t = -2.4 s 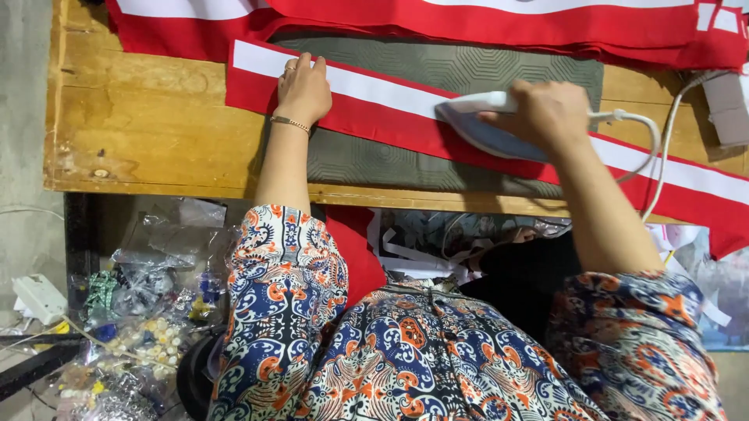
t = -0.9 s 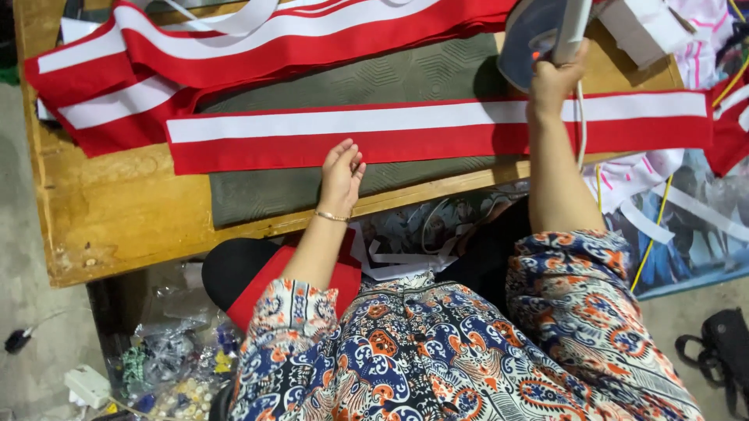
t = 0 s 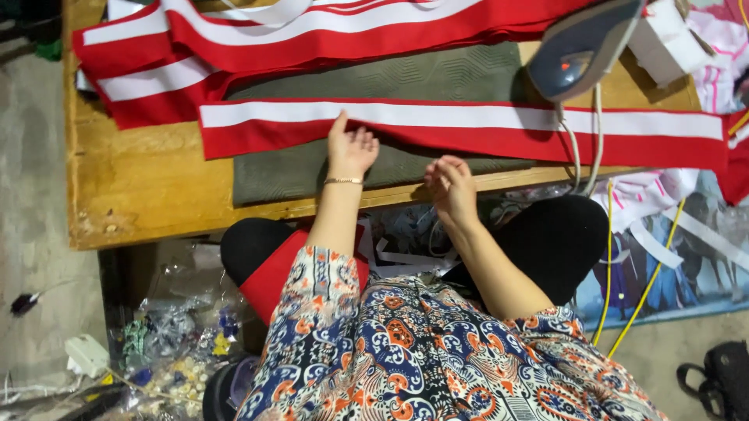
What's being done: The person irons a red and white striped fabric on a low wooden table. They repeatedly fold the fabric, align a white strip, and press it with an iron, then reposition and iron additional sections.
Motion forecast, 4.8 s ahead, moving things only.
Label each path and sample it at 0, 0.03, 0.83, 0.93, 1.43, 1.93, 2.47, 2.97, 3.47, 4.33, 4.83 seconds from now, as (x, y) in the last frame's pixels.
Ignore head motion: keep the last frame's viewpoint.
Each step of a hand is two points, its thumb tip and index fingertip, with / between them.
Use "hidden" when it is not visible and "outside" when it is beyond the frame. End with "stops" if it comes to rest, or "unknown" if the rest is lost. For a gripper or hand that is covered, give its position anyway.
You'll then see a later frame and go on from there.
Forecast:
red fabric band with white stripe: (456, 129) (462, 129) (317, 73) (295, 57) (299, 65) (284, 10) (332, 52) (337, 15) stops
plain red fabric strip: (287, 275) (287, 275) (287, 275) (287, 275) (287, 275) (287, 275) (287, 275) (287, 275) (255, 222) (136, 72) (179, 52)
left hand: (344, 111)/(352, 133) (347, 108)/(358, 130) (52, 72)/(52, 64) (8, 82)/(1, 79) (95, 69)/(107, 71) (47, 49)/(61, 37) (132, 79)/(131, 73) (210, 70)/(199, 70) (285, 166)/(285, 162) unknown
right hand: (442, 160)/(449, 159) (435, 165)/(440, 165) (422, 83)/(427, 80) (410, 60)/(417, 60) (448, 38)/(453, 41) outside (510, 16)/(501, 19) (352, 110)/(353, 108) (284, 191)/(273, 174) (241, 108)/(242, 53) (276, 114)/(268, 107)

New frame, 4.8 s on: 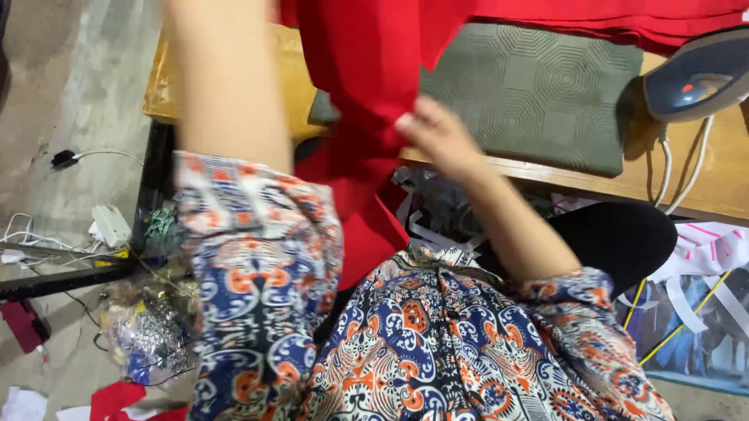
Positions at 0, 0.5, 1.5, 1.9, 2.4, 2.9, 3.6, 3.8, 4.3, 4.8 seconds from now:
plain red fabric strip: (369, 64) (347, 51) (350, 107) (345, 105) (323, 111) (313, 110) (343, 74) (354, 81) stops
right hand: (398, 122)/(389, 111) (542, 118)/(536, 122) (545, 161)/(573, 143) (545, 145)/(550, 142) (517, 91)/(525, 93) (497, 85)/(445, 58) (597, 91)/(601, 80) (568, 105)/(585, 90) (599, 75)/(624, 56) (543, 135)/(559, 114)

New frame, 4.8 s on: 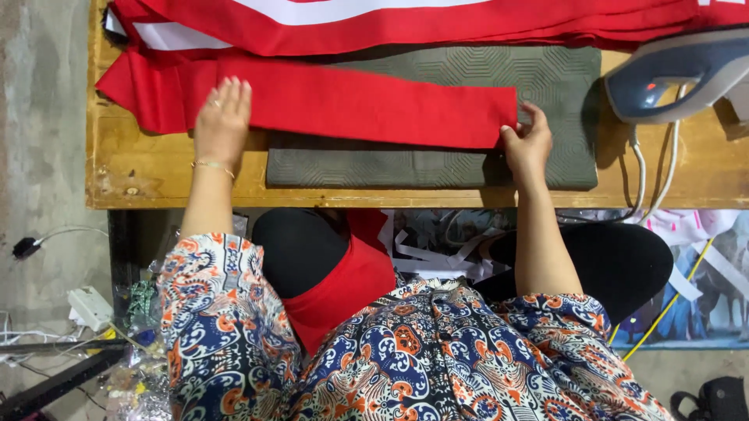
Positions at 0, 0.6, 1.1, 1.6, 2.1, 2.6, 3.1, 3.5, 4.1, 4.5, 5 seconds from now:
plain red fabric strip: (310, 98) (335, 131) stops
white fabric strip: hidden hidden outside outside (358, 107) (375, 142) (288, 87) (274, 122) (291, 83) (273, 86) (273, 88)
left hand: (233, 103)/(244, 81) (271, 132)/(277, 110) (347, 25)/(341, 8) outside (347, 111)/(348, 112) (364, 150)/(372, 141) (234, 122)/(228, 80) (377, 91)/(393, 100) (351, 94)/(350, 94) (334, 104)/(325, 92) (325, 104)/(313, 89)
right hand: (507, 126)/(519, 103) (446, 120)/(463, 92) (462, 107)/(491, 79) (463, 97)/(492, 69) (442, 115)/(460, 92) (380, 91)/(377, 95) (492, 16)/(474, 1) (422, 99)/(419, 83) (520, 116)/(526, 117) (516, 123)/(531, 115) (513, 119)/(523, 115)

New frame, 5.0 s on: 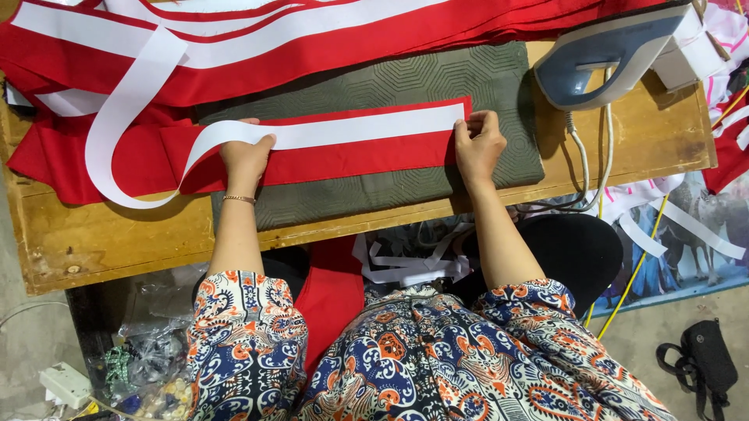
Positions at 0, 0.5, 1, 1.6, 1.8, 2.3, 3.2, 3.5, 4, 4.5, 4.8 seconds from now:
blue and white iron: (604, 58) (604, 58) (604, 58) (604, 58) (604, 58) (604, 58) (604, 58) (604, 58) (501, 43) (329, 135) (386, 134)
white fabric strip: (214, 133) (219, 133) (203, 130) (210, 128) (209, 134) (204, 135) (195, 143) stops
left hand: (274, 139)/(258, 126) (273, 137)/(258, 128) (248, 134)/(235, 141) (253, 136)/(240, 138) (257, 141)/(241, 151) (249, 142)/(240, 140) (303, 139)/(248, 136) (299, 140)/(243, 138) (286, 142)/(235, 137) (261, 148)/(229, 141) (255, 148)/(220, 144)
right hand: (462, 123)/(472, 118) (467, 123)/(478, 118) (464, 119)/(475, 114) (469, 118)/(480, 113) (471, 121)/(481, 116) (462, 123)/(469, 120) (452, 128)/(455, 123) (540, 107)/(573, 112) (499, 52)/(517, 28) (307, 134)/(330, 107) (363, 137)/(393, 108)

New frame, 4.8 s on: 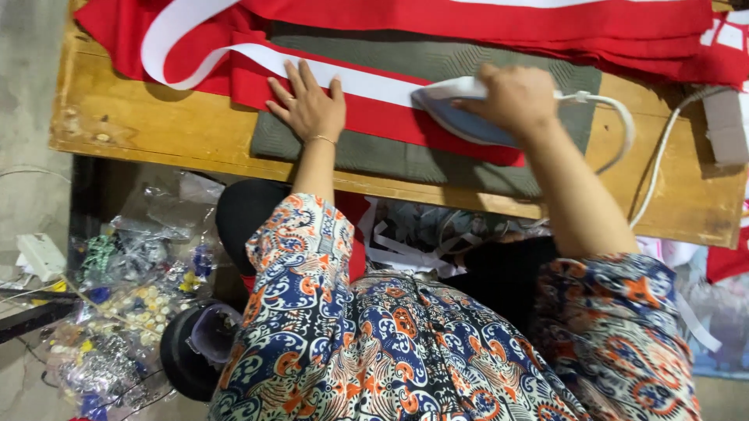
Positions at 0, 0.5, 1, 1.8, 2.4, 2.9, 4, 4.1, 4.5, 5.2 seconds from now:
blue and white iron: (477, 110) (486, 110) (486, 110) (460, 114) (480, 122) (530, 130) (488, 123) (534, 132) (499, 125) (549, 128)
left hand: (335, 76)/(299, 59) (336, 75)/(304, 59) (332, 77)/(306, 55) (316, 83)/(295, 65) (320, 83)/(293, 69) (322, 82)/(296, 66) (311, 91)/(291, 71) (310, 88)/(290, 69) stops
right hand: (452, 105)/(492, 87) (459, 107)/(497, 90) (453, 106)/(488, 91) (435, 108)/(475, 91) (453, 115)/(493, 100) (506, 126)/(550, 111) (460, 113)/(502, 99) (510, 125)/(555, 109) (472, 119)/(516, 101) (518, 116)/(563, 104)

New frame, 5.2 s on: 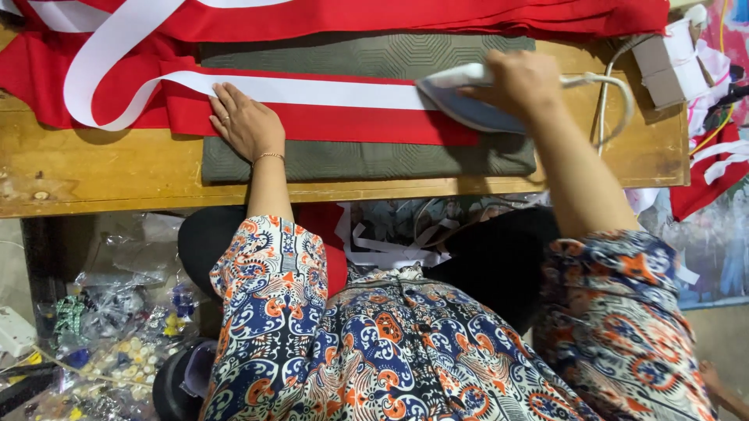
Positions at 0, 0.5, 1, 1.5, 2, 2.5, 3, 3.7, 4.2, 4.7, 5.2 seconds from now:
blue and white iron: (480, 98) (393, 99) (284, 96) (325, 90) (493, 100) (369, 102) (288, 98) (299, 81) (426, 94) (417, 102) (371, 104)
left hand: (246, 99)/(223, 83) (250, 107)/(226, 88) (238, 112)/(219, 94) (233, 108)/(220, 91) (246, 95)/(233, 86) (242, 111)/(244, 97) (223, 106)/(229, 102) (226, 115)/(231, 113) (232, 110)/(231, 113) (253, 112)/(254, 109) (242, 113)/(247, 113)
right hand: (455, 93)/(495, 73) (364, 102)/(402, 76) (251, 96)/(277, 69) (295, 86)/(324, 64) (467, 93)/(507, 76) (348, 104)/(374, 79) (260, 92)/(284, 63) (267, 80)/(294, 51) (399, 91)/(434, 70) (393, 100)/(431, 75) (345, 100)/(378, 76)

